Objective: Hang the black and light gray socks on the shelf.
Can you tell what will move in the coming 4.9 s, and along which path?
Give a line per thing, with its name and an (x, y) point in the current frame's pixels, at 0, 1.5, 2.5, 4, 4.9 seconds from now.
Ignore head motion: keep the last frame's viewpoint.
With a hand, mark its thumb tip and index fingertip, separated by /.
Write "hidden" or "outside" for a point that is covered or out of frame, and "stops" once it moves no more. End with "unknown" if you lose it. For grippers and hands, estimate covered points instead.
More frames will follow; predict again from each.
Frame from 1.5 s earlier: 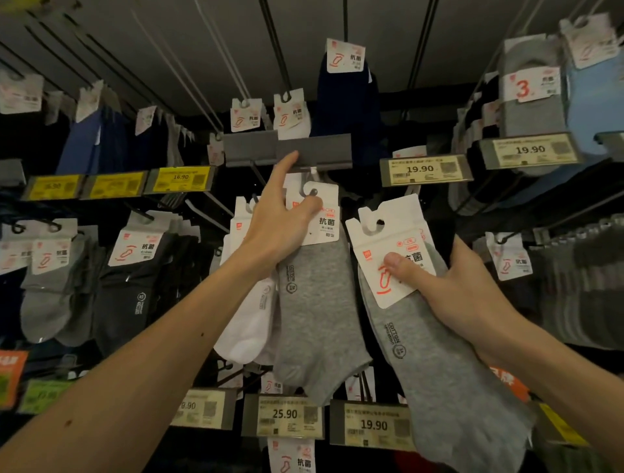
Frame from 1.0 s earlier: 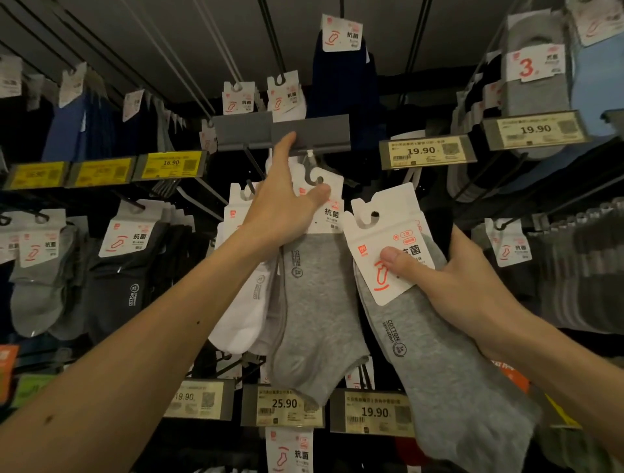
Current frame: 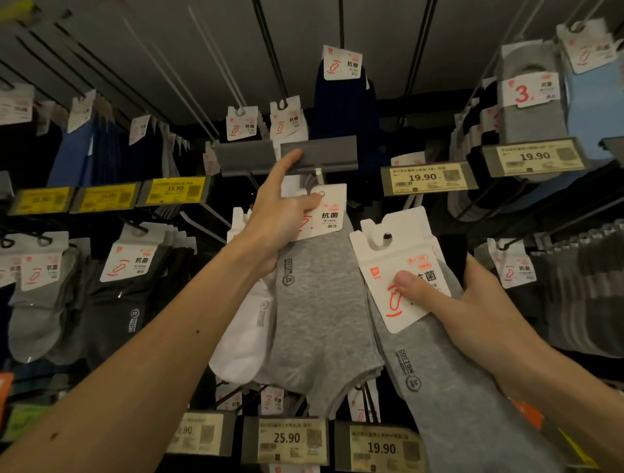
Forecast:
light gray ankle socks: (320, 297) (350, 315) (350, 315) (350, 315) hidden
light gray ankle socks: (439, 361) (408, 417) (276, 350) (316, 306) (328, 325)
black socks with white card: (453, 256) hidden (398, 351) (427, 350) (439, 352)
cream price tag holder: (319, 154) (309, 183) (309, 183) (316, 177) (314, 182)
yellow price tag holder: (244, 157) (243, 181) stops
left hand: (315, 199)/(300, 152) (344, 270)/(350, 297) (287, 220)/(295, 192) (323, 206)/(311, 192) (338, 230)/(322, 219)
right hand: (406, 280)/(410, 254) (349, 321)/(372, 282) (395, 272)/(392, 261) (420, 274)/(412, 266) (426, 280)/(413, 268)

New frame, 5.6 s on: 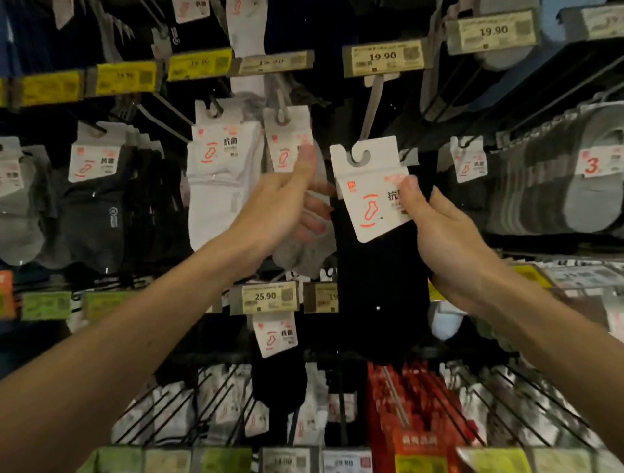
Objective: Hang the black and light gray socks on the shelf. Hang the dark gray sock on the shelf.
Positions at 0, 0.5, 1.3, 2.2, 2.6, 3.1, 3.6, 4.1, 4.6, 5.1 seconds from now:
black socks with white card: (380, 254) (253, 442) outside outside (229, 468) (346, 413) (344, 369) (342, 361) (338, 356) (332, 368)
cream 19.90 price tag holder: (323, 297) (323, 297) (323, 297) (323, 297) (323, 297) (323, 297) (337, 272) (336, 270) (336, 272) (340, 308)
left hand: (318, 147)/(336, 192) (244, 343)/(267, 342) (95, 434)/(123, 431) (140, 378)/(146, 360) (246, 385)/(258, 357) (357, 363)/(350, 308) (340, 319)/(312, 265) (336, 316)/(307, 269) (334, 343)/(306, 286) outside
right hand: (395, 173)/(381, 176) outside/(259, 418) (101, 444)/(105, 440) (138, 384)/(152, 383) (241, 403)/(259, 390) (351, 367)/(365, 347) (343, 333)/(355, 306) (338, 322)/(351, 288) (347, 343)/(367, 302) outside

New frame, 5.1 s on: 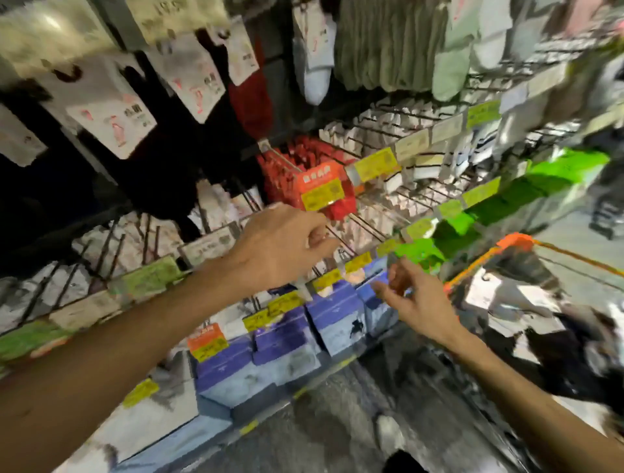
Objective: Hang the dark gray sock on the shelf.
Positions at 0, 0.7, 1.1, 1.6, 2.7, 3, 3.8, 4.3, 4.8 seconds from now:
dark gray socks with logo: hidden (496, 294) (485, 298) (483, 303) (523, 314) (552, 334) (335, 348) outside outside
plain dark gray socks: hidden (542, 294) (542, 287) (534, 295) (588, 342) (616, 348) (420, 309) (47, 306) outside
left hand: (336, 236)/(308, 246) (505, 310)/(493, 299) (488, 298)/(458, 287) (488, 303)/(463, 301) (517, 303)/(520, 297) (564, 310)/(543, 322) (323, 299)/(325, 290) unknown
right hand: (373, 285)/(393, 288) (577, 358)/(582, 363) (531, 289)/(539, 309) (520, 289)/(512, 298) (573, 351)/(575, 345) (592, 353)/(583, 347) (405, 288)/(392, 275) outside unknown

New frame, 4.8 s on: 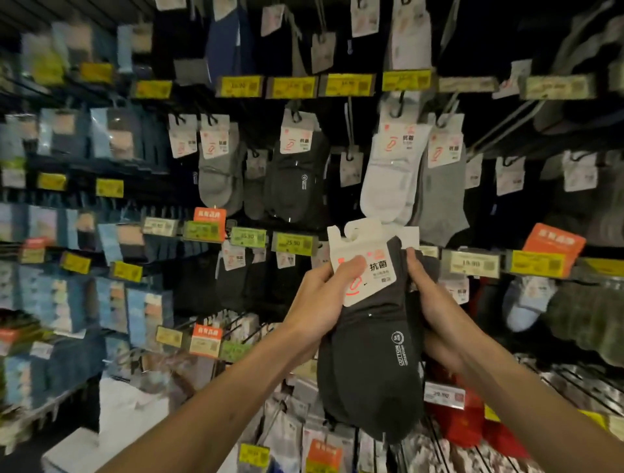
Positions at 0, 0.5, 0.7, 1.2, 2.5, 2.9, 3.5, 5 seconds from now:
dark gray socks with logo: (375, 332) (343, 275) (322, 268) (245, 274) (275, 181) (288, 164) (287, 168) (245, 190)
plain dark gray socks: (417, 293) (376, 237) (350, 228) (291, 268) (317, 193) (318, 195) (319, 200) (204, 344)
plain dark gray socks: hidden hidden hidden (315, 264) (353, 194) (355, 194) (353, 203) (247, 335)
yellow 16.90 price tag holder: (293, 88) (293, 88) (293, 88) (293, 88) (291, 82) (294, 68) (293, 68) hidden
left hand: (360, 262)/(373, 269) (317, 218)/(328, 222) (297, 214)/(308, 217) (256, 233)/(265, 232) (281, 120)/(273, 86) (288, 107)/(275, 66) (294, 119)/(270, 70) (206, 297)/(212, 301)
right hand: (400, 255)/(370, 263) (352, 224)/(342, 218) (330, 219)/(323, 211) (288, 236)/(290, 224) (333, 163)/(337, 154) (331, 164)/(336, 154) (334, 167)/(337, 157) (255, 308)/(255, 306)

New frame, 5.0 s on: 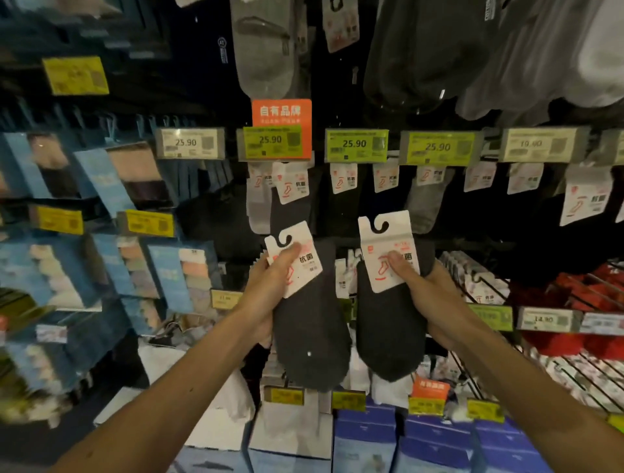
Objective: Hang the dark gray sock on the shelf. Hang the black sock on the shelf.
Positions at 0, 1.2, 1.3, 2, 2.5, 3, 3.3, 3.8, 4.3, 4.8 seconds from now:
plain dark gray socks: (308, 312) (272, 222) (271, 219) (286, 205) (244, 235) hidden hidden hidden hidden hidden
plain dark gray socks: (392, 297) (348, 262) (349, 264) (340, 260) (282, 225) (279, 217) (281, 211) (286, 219) hidden hidden
left hand: (301, 249)/(304, 252) (263, 155)/(248, 126) (263, 154)/(248, 127) (265, 165)/(250, 127) (270, 174)/(253, 130) (266, 170)/(249, 128) (271, 177)/(244, 128) (285, 204)/(272, 221) outside outside
right hand: (387, 255)/(378, 252) (346, 220)/(342, 215) (347, 221)/(343, 215) (337, 218)/(339, 215) (283, 188)/(297, 179) (281, 178)/(293, 171) (285, 186)/(296, 180) (328, 241)/(338, 237) outside outside

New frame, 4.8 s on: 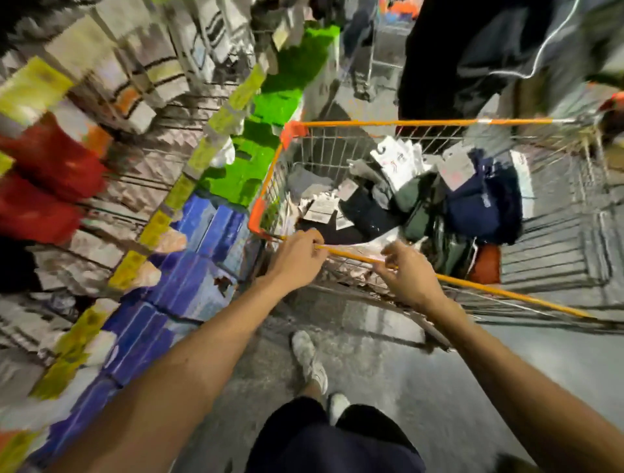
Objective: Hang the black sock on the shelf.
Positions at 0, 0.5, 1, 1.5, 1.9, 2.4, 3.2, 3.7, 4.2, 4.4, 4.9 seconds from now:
black socks with barcode card: (320, 219) (320, 219) (324, 217) (329, 213) (333, 217) (317, 216) (301, 212) (302, 216) (311, 200) (265, 218) hidden
black socks with white card: (363, 207) (363, 207) (363, 207) (354, 200) (358, 199) (355, 210) (351, 203) (341, 212) (353, 180) (333, 174) hidden
left hand: (323, 253)/(320, 248) (323, 203)/(311, 201) (328, 206)/(310, 217) (336, 208)/(311, 208) (342, 205)/(314, 214) (320, 208)/(312, 208) (302, 200)/(293, 203) (302, 203)/(288, 212) (308, 183)/(296, 185) (253, 194)/(237, 192) unknown
right hand: (373, 265)/(382, 257) (389, 214)/(401, 207) (358, 196)/(373, 194) (355, 206)/(369, 195) (379, 213)/(373, 204) (346, 201)/(359, 187) (355, 193)/(357, 185) (322, 209)/(336, 205) (353, 186)/(341, 176) (332, 178)/(316, 162) unknown

